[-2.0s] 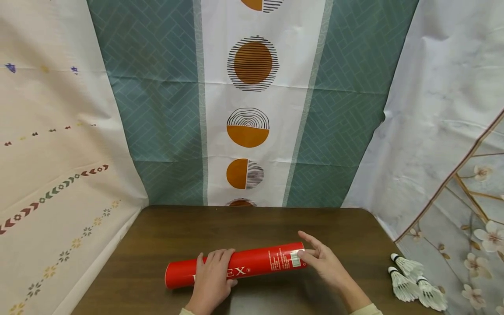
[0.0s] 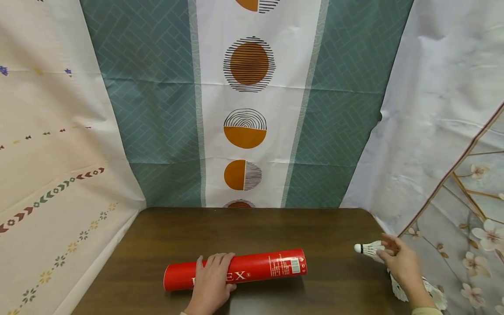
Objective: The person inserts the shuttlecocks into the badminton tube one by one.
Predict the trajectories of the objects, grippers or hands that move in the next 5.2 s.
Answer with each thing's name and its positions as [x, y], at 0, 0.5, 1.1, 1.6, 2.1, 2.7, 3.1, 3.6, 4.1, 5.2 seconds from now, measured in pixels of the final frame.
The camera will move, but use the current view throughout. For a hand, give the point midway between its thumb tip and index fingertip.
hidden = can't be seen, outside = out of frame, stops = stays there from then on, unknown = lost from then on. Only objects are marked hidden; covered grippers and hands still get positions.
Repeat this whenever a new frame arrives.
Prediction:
white feather shuttlecock: [372, 250] [320, 252] hidden hidden hidden hidden hidden hidden hidden hidden
white feather shuttlecock: [398, 288] [398, 288] [398, 288] [398, 288] [398, 288] [398, 288] [398, 288] [398, 288] hidden [313, 259]
right hand: [378, 244] [329, 244] [303, 250] [300, 252] [299, 252] [299, 253] [299, 252] [322, 247] unknown

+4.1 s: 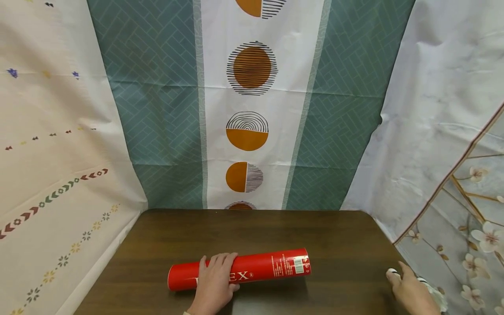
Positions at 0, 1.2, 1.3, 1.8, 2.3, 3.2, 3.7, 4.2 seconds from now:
white feather shuttlecock: [436, 296] [436, 296] [436, 296] [436, 296] [436, 296] [436, 296] [393, 276] [360, 261]

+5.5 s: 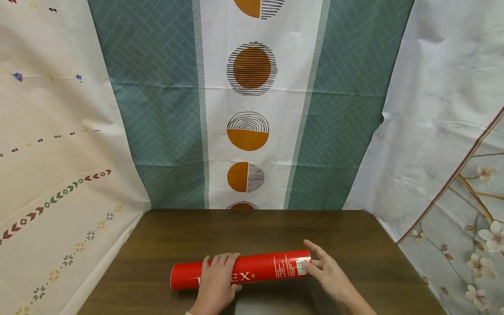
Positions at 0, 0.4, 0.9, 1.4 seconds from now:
red badminton tube: [241, 269] [222, 253] [220, 240] [219, 240]
left hand: [238, 273] [224, 254] [220, 241] [220, 242]
right hand: [302, 251] [310, 242] [314, 249] [315, 250]

